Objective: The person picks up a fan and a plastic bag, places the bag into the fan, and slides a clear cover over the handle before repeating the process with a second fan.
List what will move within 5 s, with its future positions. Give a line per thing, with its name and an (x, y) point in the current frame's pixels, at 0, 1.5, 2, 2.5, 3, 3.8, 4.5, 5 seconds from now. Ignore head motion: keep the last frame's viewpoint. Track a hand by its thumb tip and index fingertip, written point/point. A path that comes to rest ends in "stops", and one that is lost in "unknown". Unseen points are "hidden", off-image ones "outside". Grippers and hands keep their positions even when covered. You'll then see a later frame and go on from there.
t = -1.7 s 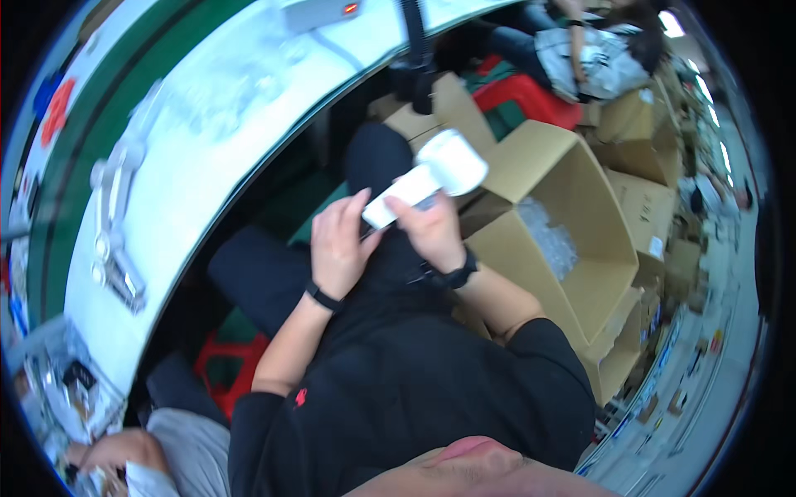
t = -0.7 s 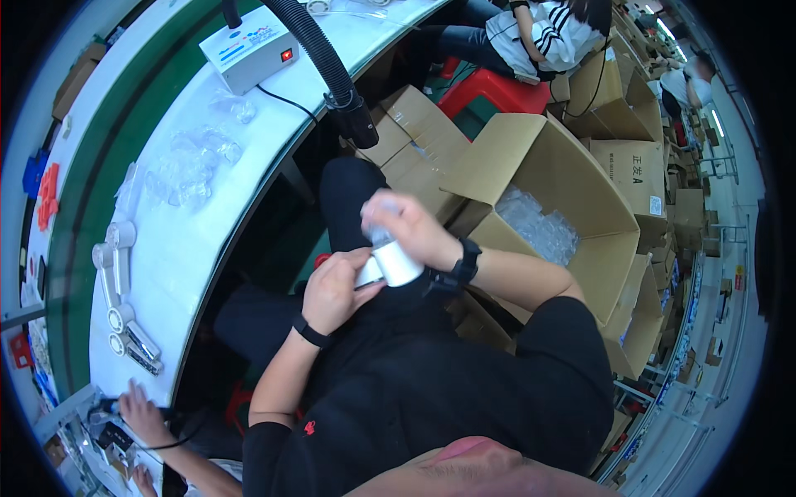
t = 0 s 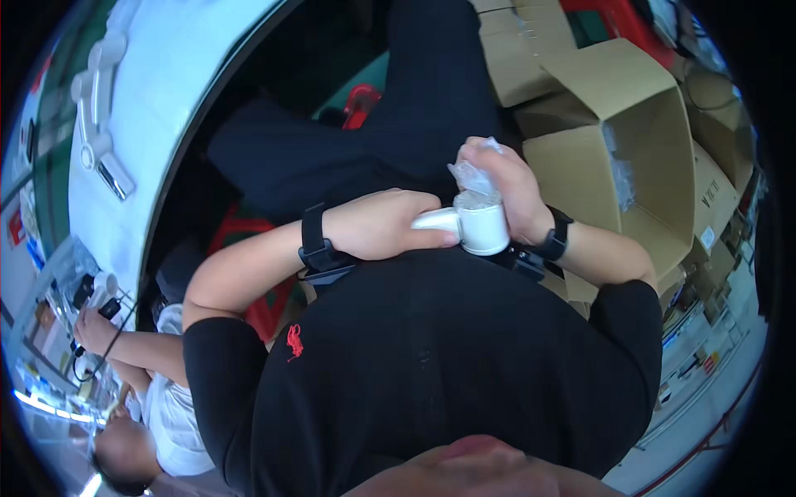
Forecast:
white handheld fan: (465, 224) (435, 196) (443, 209) (379, 179) (79, 235) (94, 234) stops
white handheld fan: (107, 170) (107, 170) (107, 170) (107, 170) (107, 170) (96, 193) (104, 213) (104, 213)
white handheld fan: (85, 106) (85, 106) (85, 106) (85, 106) (85, 106) (85, 106) (79, 143) (92, 166)
white handheld fan: (103, 75) (103, 75) (103, 75) (103, 75) (103, 75) (103, 75) (92, 126) (98, 138)
crumpled clear plastic bag: (475, 174) (454, 140) (440, 157) (451, 111) (468, 91) (471, 102) (463, 95) (452, 98)
left hand: (451, 236)/(430, 233) (416, 184)/(416, 212) (426, 219)/(410, 208) (369, 182)/(379, 171) (95, 226)/(93, 229) (112, 170)/(78, 175) (114, 111)/(72, 115) outside
right hand: (468, 144)/(468, 159) (451, 136)/(440, 153) (425, 148)/(426, 164) (438, 73)/(437, 91) (452, 51)/(451, 64) (465, 62)/(462, 73) (455, 63)/(447, 64) (448, 59)/(442, 67)

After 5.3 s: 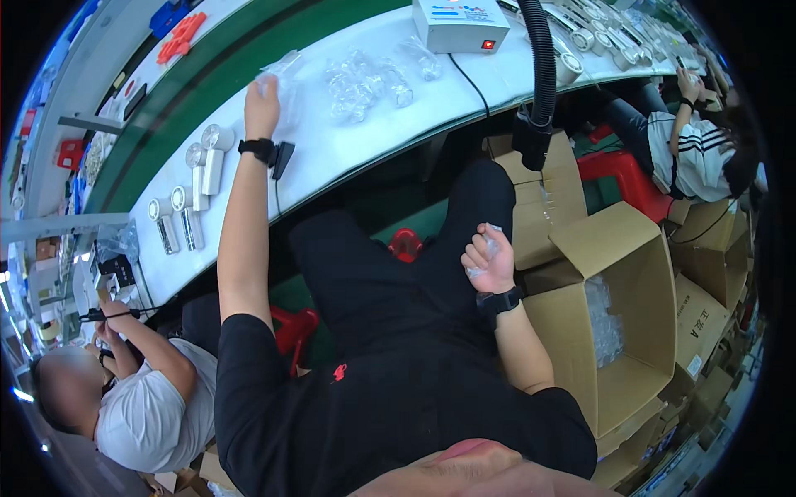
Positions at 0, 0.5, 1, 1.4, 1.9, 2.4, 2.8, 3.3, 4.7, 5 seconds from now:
crumpled clear plastic bag: (485, 252) (442, 245) (439, 283) (434, 277) (446, 273) (456, 268) (480, 247) (426, 270) (528, 289) (582, 248)
clear plastic bag: (276, 92) (368, 180) (414, 256) (418, 255) (418, 278) (428, 266) (440, 262) (414, 249) hidden hidden
clear plastic handle cover: (274, 92) (366, 179) (411, 255) hidden hidden hidden (424, 269) (406, 258) (532, 191) (524, 188)
left hand: (274, 78)/(267, 77) (360, 193)/(359, 156) (406, 261)/(424, 228) (425, 280)/(423, 228) (428, 279)/(420, 261) (423, 283)/(422, 272) (420, 282)/(421, 266) (410, 268)/(412, 259) (542, 199)/(544, 184) (534, 194)/(535, 182)
right hand: (491, 227)/(485, 232) (444, 231)/(442, 213) (423, 267)/(422, 260) (424, 275)/(427, 268) (430, 265)/(437, 266) (443, 248)/(449, 251) (484, 218)/(486, 223) (417, 262)/(419, 240) (539, 272)/(543, 264) (599, 226)/(597, 219)

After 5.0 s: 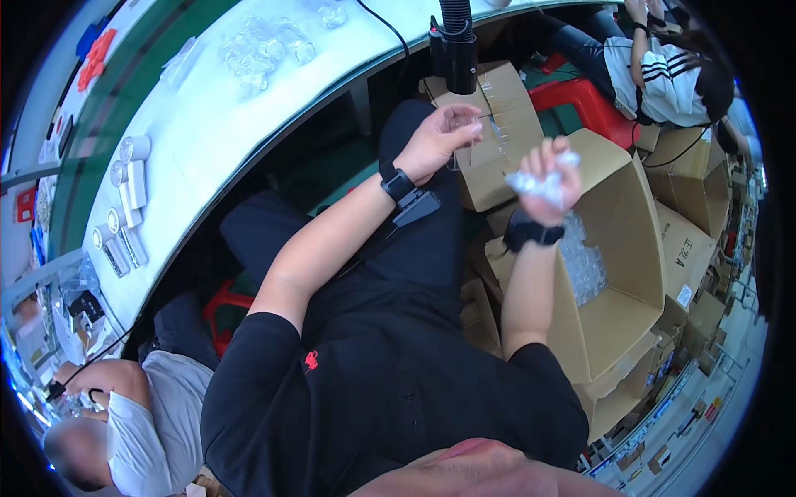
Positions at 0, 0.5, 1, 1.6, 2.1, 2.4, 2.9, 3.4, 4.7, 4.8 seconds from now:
white handheld fan: hidden outside (542, 97) (413, 210) (363, 233) (347, 231) (351, 268) (346, 279) (327, 285) (326, 286)
crumpled clear plastic bag: (542, 181) (482, 19) (524, 148) (458, 244) (426, 252) (413, 253) (418, 284) (412, 295) (431, 275) (436, 276)
clear plastic handle cover: (463, 122) (391, 212) (362, 177) (352, 232) (357, 238) (360, 234) (362, 268) (358, 279) (349, 296) (352, 298)
left hand: (475, 126)/(477, 113) (393, 175)/(409, 178) (368, 173)/(374, 154) (363, 242)/(383, 213) (367, 255)/(376, 224) (376, 246)/(362, 213) (369, 282)/(360, 260) (368, 292)/(353, 272) (333, 304)/(361, 266) (332, 309)/(362, 272)
right hand: (560, 155)/(556, 146) outside (539, 113)/(547, 102) (450, 227)/(440, 171) (414, 243)/(386, 191) (388, 245)/(372, 198) (388, 226)/(381, 239) (383, 228)/(373, 246) (387, 259)/(373, 243) (393, 269)/(378, 248)

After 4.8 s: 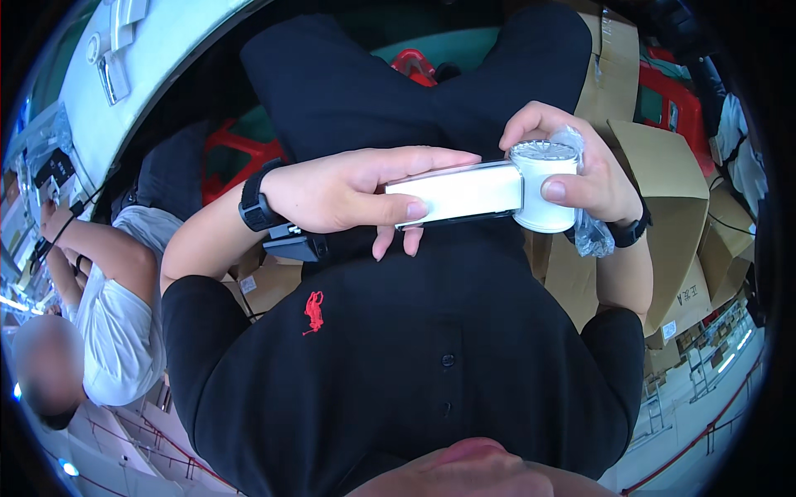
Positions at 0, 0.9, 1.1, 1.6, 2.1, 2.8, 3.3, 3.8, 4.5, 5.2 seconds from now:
white handheld fan: (490, 190) (562, 148) (560, 130) (510, 84) (380, 62) (353, 50) (449, 110) (562, 78) outside outside
crumpled clear plastic bag: (588, 226) (624, 197) (618, 193) (567, 145) (479, 62) (454, 38) (520, 144) (572, 153) outside (496, 125)
clear plastic handle cover: (453, 195) (442, 137) (454, 136) (318, 114) (377, 298) (414, 249) hidden hidden hidden hidden
clear plastic bag: hidden hidden hidden hidden hidden hidden hidden hidden outside (408, 88)
clear plastic handle cover: hidden hidden hidden hidden hidden hidden hidden hidden (248, 8) (402, 89)
left hand: (426, 206)/(470, 161) (389, 197)/(444, 85) (403, 191)/(451, 83) (315, 147)/(298, 113) (373, 292)/(381, 287) (416, 246)/(408, 249) (287, 107)/(284, 87) unknown
right hand: (550, 191)/(504, 141) (618, 138)/(570, 120) (611, 123)/(565, 106) (560, 69)/(526, 63) outside/(378, 37) outside/(358, 22) (501, 80)/(461, 70) (613, 109)/(576, 74) unknown

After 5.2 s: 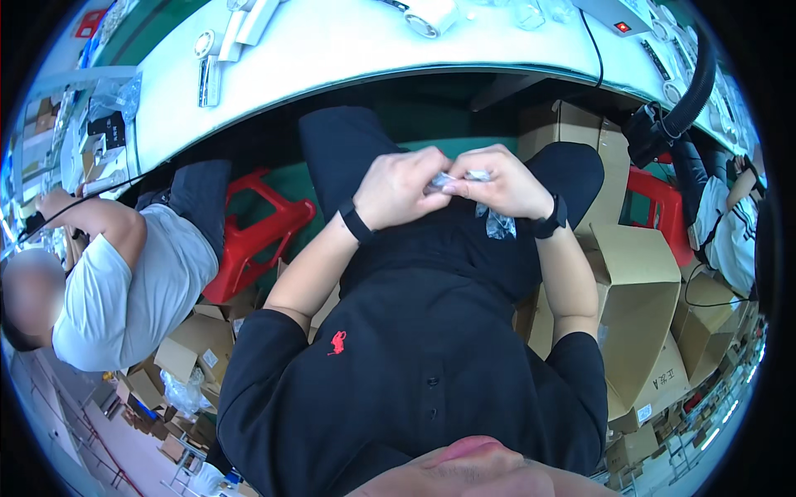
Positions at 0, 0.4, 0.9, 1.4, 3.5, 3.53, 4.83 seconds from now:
white handheld fan: (420, 14) (420, 14) (420, 14) (449, 5) (527, 226) (525, 223) (483, 258)
crumpled clear plastic bag: (496, 220) (531, 196) (450, 86) (460, 75) (530, 289) (528, 288) (536, 220)
clear plastic bag: (440, 184) (482, 184) (442, 88) (454, 79) (482, 275) (481, 274) (493, 196)
clear plastic handle cover: (435, 184) (445, 201) (372, 166) (355, 155) (466, 153) (454, 153) (456, 257)
left hand: (446, 186)/(444, 170) (450, 214)/(450, 204) (344, 152)/(359, 111) (325, 140)/(345, 102) (460, 148)/(467, 112) (440, 152)/(446, 114) (454, 275)/(471, 265)
right hand: (451, 189)/(450, 185) (550, 137)/(546, 141) (432, 32)/outside (451, 12)/(477, 0) (560, 264)/(539, 222) (556, 259)/(537, 218) (493, 270)/(513, 238)

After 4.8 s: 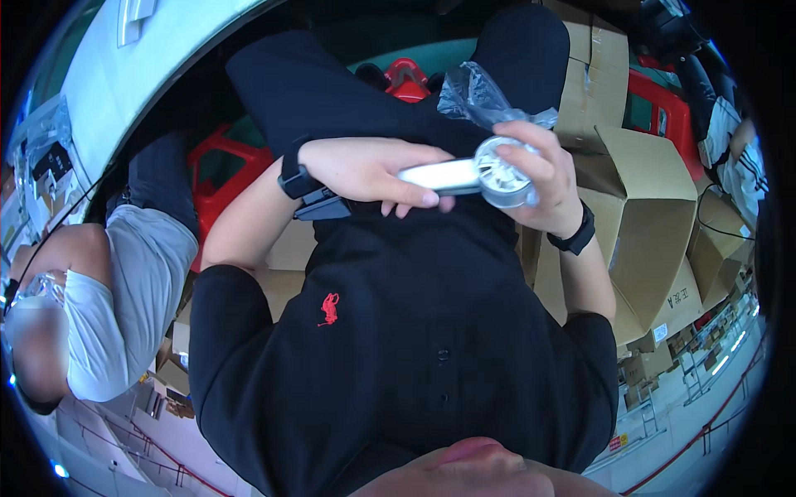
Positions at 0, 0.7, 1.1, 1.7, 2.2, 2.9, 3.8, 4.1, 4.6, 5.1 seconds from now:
white handheld fan: (473, 175) (488, 183) (467, 133) (469, 174) (468, 177) (476, 221) (443, 209) (397, 132) (196, 77) (105, 69)
crumpled clear plastic bag: (535, 122) (533, 231) (500, 196) (501, 214) (491, 225) (493, 177) (488, 236) (471, 236) (479, 186) (459, 160)
clear plastic handle cover: (438, 178) (450, 183) (435, 142) (442, 183) (441, 179) (445, 221) (408, 224) (392, 166) (206, 88) (115, 82)
left hand: (438, 202)/(459, 185) (454, 205)/(467, 157) (448, 166)/(445, 116) (458, 182)/(446, 170) (456, 192)/(439, 170) (462, 239)/(441, 228) (435, 214)/(428, 227) (392, 131)/(420, 139) (172, 64)/(197, 47) (100, 64)/(105, 68)
right hand: (487, 187)/(507, 148) (497, 156)/(494, 146) (492, 175)/(489, 157) (484, 119)/(463, 139) (502, 133)/(474, 140) (490, 157)/(481, 172) (502, 152)/(489, 162) (472, 224)/(464, 216) (455, 191)/(455, 185) (442, 165)/(444, 164)

